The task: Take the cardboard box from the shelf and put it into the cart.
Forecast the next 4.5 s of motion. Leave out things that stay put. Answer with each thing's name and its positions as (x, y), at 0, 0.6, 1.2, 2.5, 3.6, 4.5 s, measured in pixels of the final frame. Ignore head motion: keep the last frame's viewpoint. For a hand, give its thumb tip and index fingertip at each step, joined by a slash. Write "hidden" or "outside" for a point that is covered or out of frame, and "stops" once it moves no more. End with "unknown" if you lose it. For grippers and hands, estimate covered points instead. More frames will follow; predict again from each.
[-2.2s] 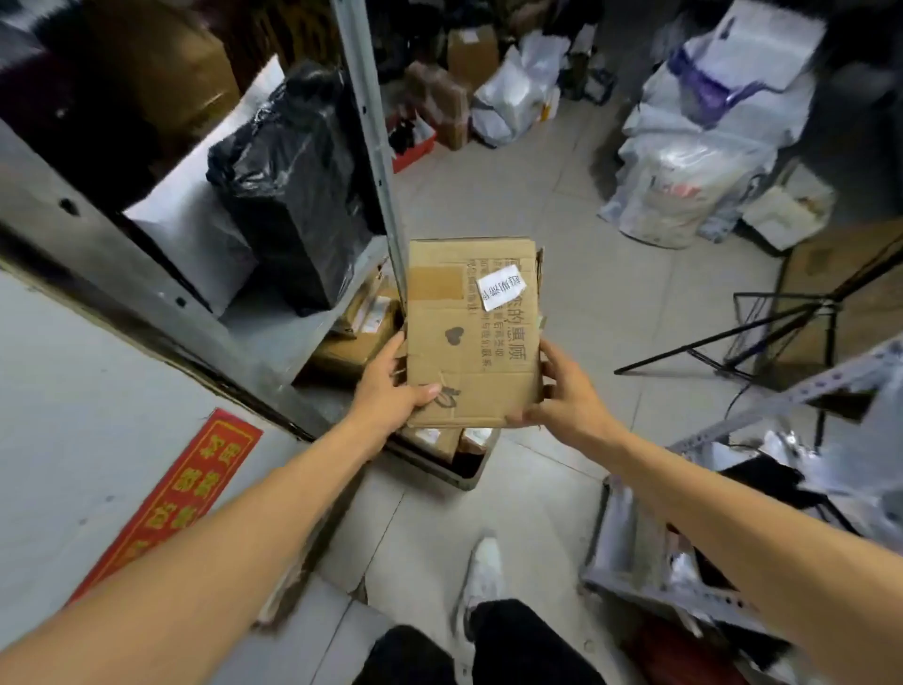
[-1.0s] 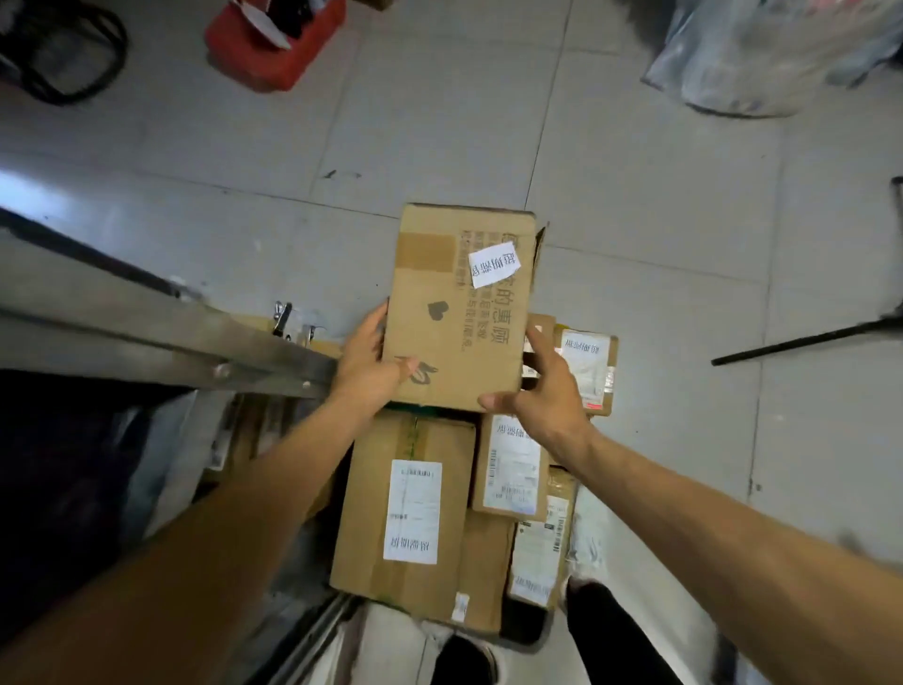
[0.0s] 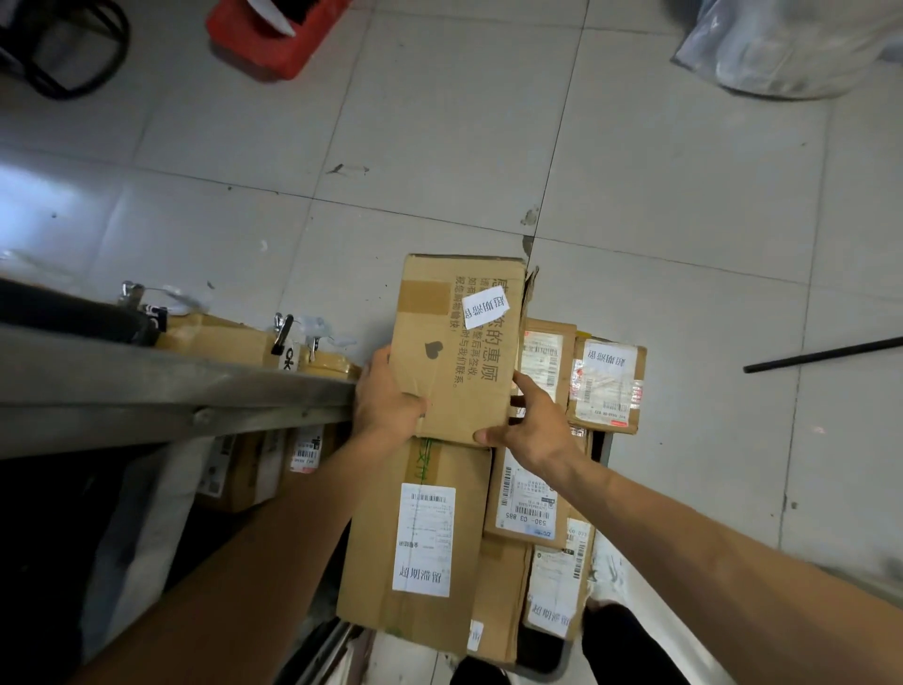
left hand: (426, 403)/(402, 353) (448, 407)/(401, 328) unknown
right hand: (476, 439)/(502, 368) (506, 455)/(534, 361) unknown

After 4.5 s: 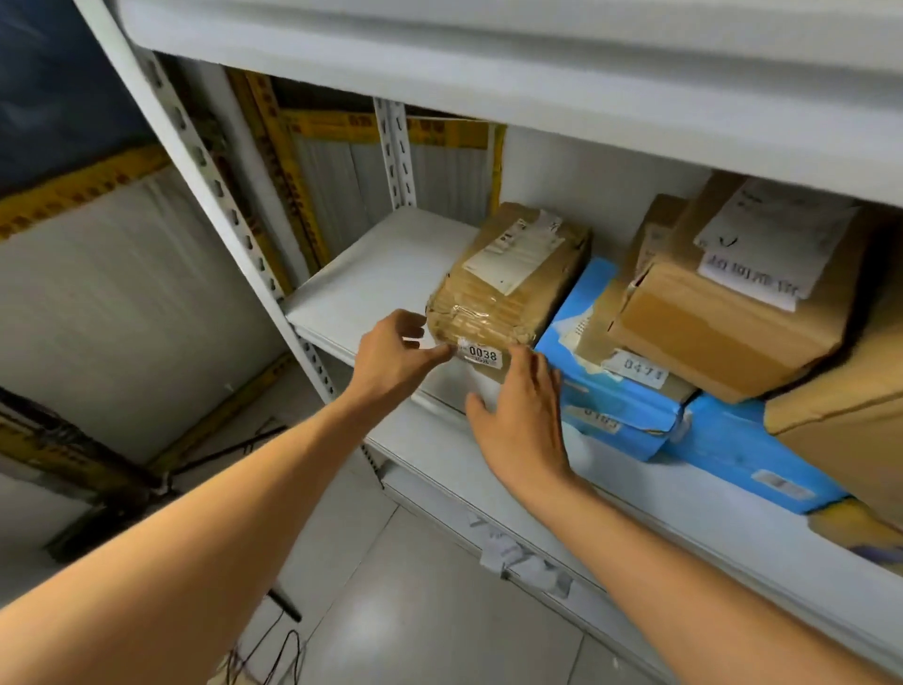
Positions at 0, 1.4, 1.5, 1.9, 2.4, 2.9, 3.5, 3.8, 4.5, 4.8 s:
taped cardboard box labeled 0038: (508, 287) (466, 299) (464, 301) (449, 317) (425, 330) (397, 345) (378, 316) (381, 316) (319, 308) (322, 308)
left hand: (457, 344)/(426, 319) (414, 335)/(417, 298) (405, 339)/(414, 302) (412, 343)/(401, 317) (393, 382)/(388, 341) (342, 404)/(340, 330) (331, 396)/(334, 319) (336, 361)/(323, 287) (264, 292)/(307, 307) (256, 296)/(301, 306)
right hand: (475, 388)/(507, 335) (469, 323)/(504, 318) (465, 329)/(495, 319) (455, 355)/(488, 334) (435, 391)/(464, 335) (404, 418)/(460, 355) (431, 392)/(445, 294) (444, 369)/(437, 313) (411, 307)/(408, 275) (385, 310)/(400, 262)

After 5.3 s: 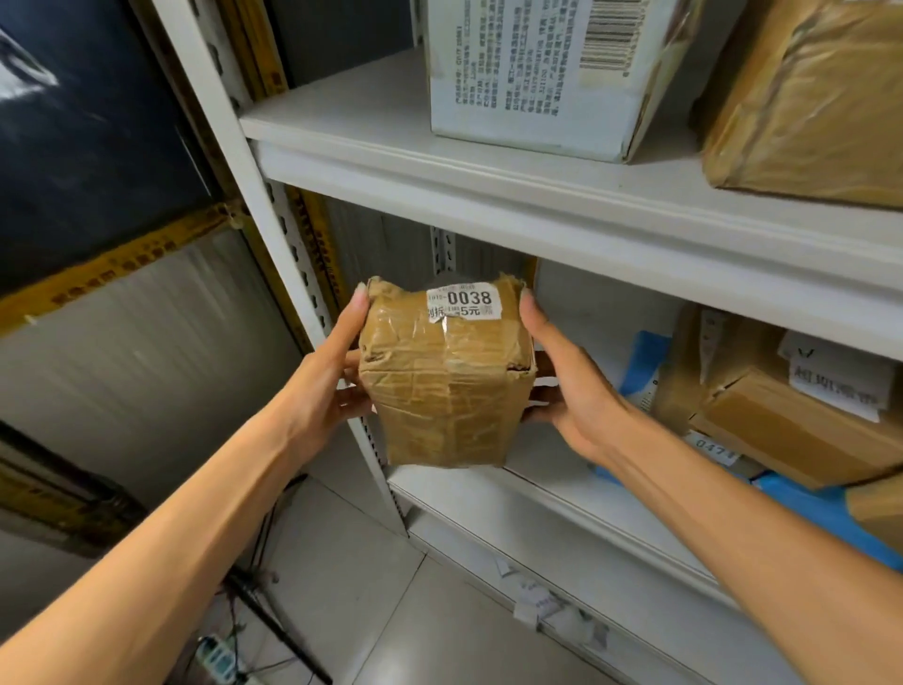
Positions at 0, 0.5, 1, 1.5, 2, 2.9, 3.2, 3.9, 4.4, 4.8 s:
taped cardboard box labeled 0038: (447, 370) (445, 376) (449, 340) (450, 340) (441, 333) (441, 333) (441, 333) (441, 333) (441, 333) hidden
small cardboard box with check-marked label: (797, 403) (797, 403) (797, 403) (797, 403) (797, 403) (799, 413) (757, 420) (728, 572) outside hidden
left hand: (373, 294)/(417, 352) (406, 361)/(412, 348) (412, 342)/(416, 305) (412, 353)/(400, 308) (620, 405)/(605, 354) (732, 442)/(697, 382) (685, 507)/(671, 425) (644, 677)/(651, 537) outside unknown
right hand: (516, 305)/(473, 352) (470, 411)/(475, 351) (458, 392)/(466, 337) (438, 408)/(477, 353) (628, 449)/(665, 417) (850, 475)/(891, 492) (766, 505)/(822, 477) outside/(795, 573) outside unknown

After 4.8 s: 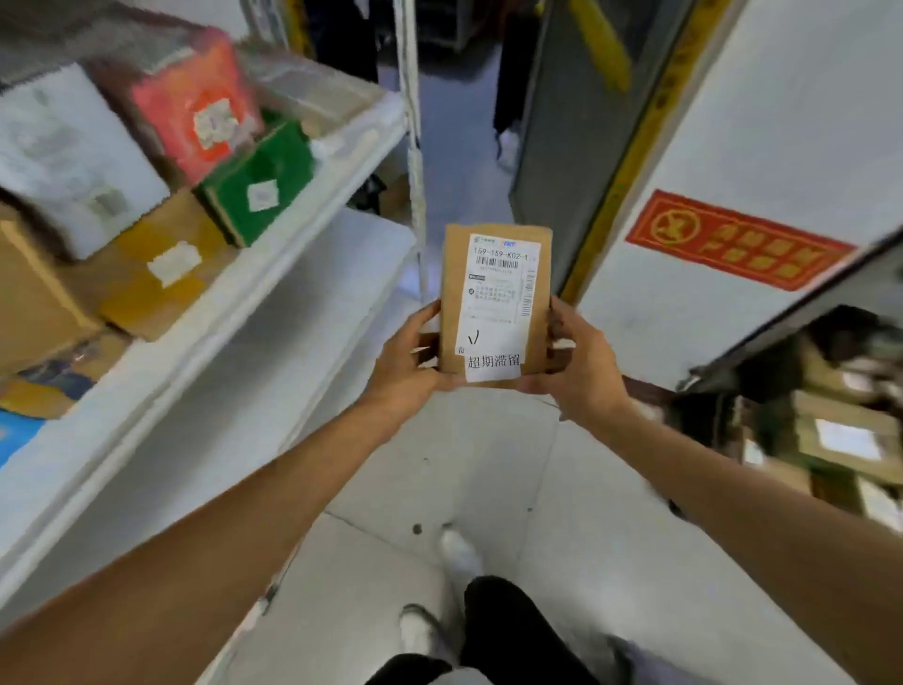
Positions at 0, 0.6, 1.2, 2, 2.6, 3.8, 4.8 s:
small cardboard box with check-marked label: (495, 304) outside outside outside outside outside hidden
left hand: (463, 384)/(444, 304) (844, 426)/(883, 367) outside outside outside outside outside
right hand: (513, 385)/(537, 296) (887, 470)/outside outside outside outside outside outside

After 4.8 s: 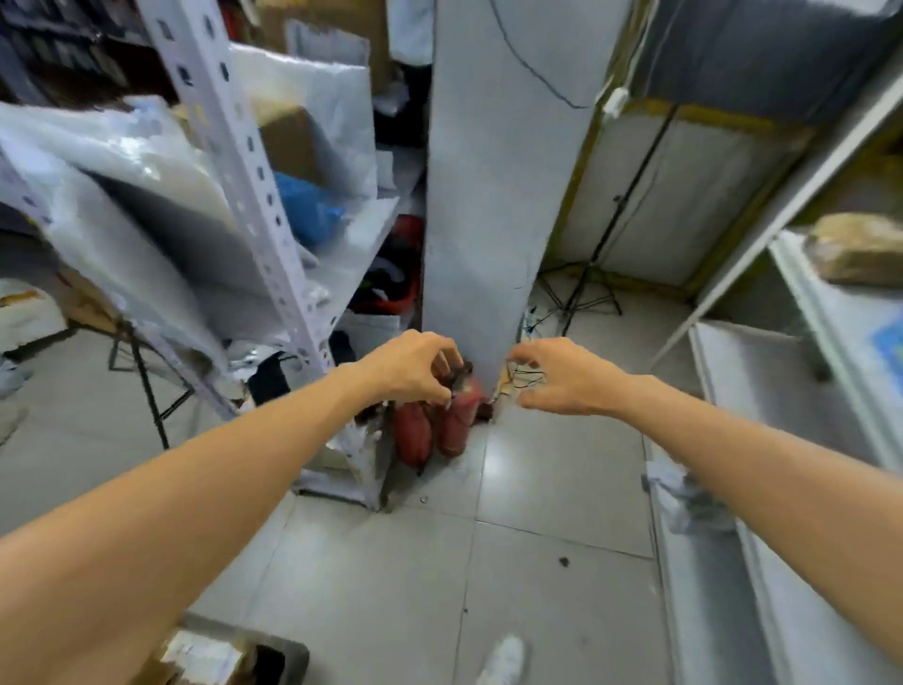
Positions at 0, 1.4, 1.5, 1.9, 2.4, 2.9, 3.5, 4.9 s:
left hand: (451, 396)/(457, 367) (901, 318)/outside outside outside outside outside (889, 298)/outside outside
right hand: (510, 395)/(504, 357) outside outside outside outside outside outside outside

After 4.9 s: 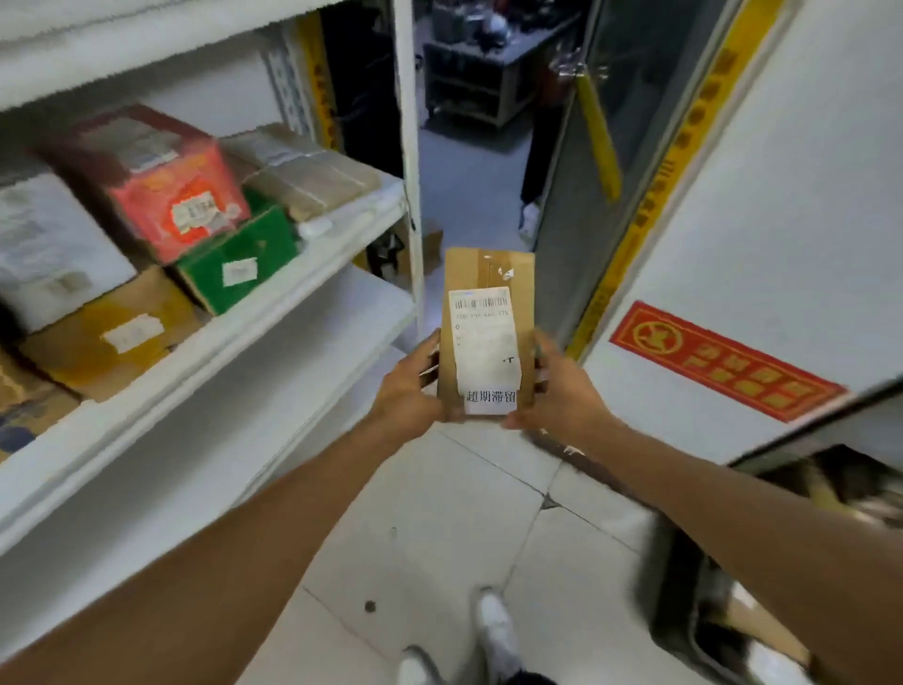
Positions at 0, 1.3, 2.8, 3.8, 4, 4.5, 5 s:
narrow cardboard box labeled 0474: (488, 333) outside (807, 641) (854, 639) (845, 640) stops
left hand: (472, 414)/(451, 325) outside (755, 603)/(797, 608) (835, 626)/(866, 641) outside outside outside
right hand: (497, 423)/(514, 331) outside (760, 628)/(809, 676) (824, 655)/outside outside outside outside

